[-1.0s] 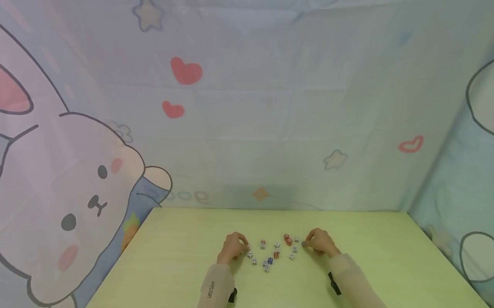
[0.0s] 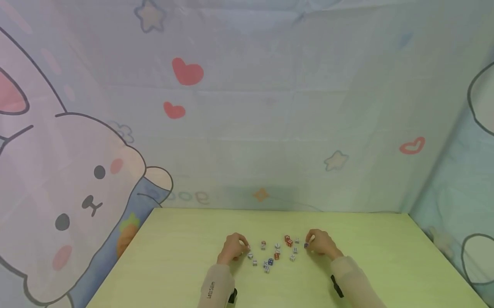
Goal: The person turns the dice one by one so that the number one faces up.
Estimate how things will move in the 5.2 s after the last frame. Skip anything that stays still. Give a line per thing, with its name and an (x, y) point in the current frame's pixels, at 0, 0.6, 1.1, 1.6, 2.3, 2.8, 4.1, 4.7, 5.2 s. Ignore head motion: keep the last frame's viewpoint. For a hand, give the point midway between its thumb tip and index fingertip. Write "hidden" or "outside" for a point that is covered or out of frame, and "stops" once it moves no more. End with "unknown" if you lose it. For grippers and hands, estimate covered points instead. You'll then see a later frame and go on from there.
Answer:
right hand: (302, 240) (301, 240) (300, 240) (303, 240) (307, 241) (307, 238) (293, 234) (296, 239) (298, 238)

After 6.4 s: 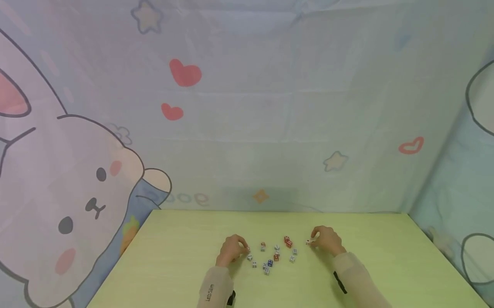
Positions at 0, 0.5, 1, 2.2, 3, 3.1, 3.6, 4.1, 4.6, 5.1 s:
right hand: (306, 236) (309, 238) (304, 233) (287, 238) stops

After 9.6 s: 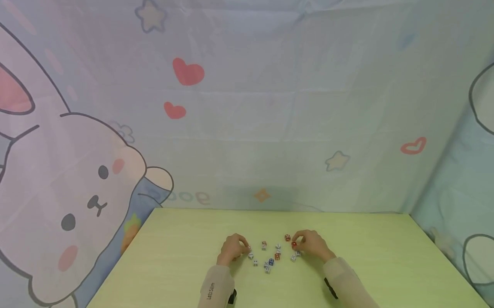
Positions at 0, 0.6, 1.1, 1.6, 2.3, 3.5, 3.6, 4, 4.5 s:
red die: (294, 245) (304, 234) (302, 240) (302, 240) hidden hidden hidden hidden hidden
right hand: (288, 239) (297, 230) (295, 234) (295, 234) (284, 230) (285, 235) stops

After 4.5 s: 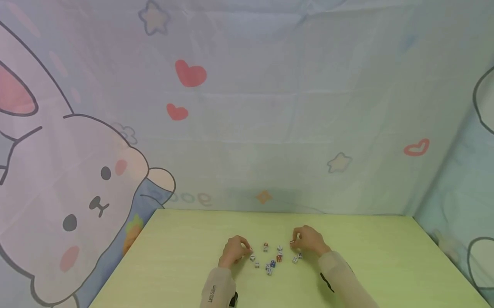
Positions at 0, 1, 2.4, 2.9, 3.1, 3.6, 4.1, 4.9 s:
right hand: (288, 238) (288, 239) (289, 232) (290, 235) (290, 235) (290, 235) (294, 243) (294, 247)

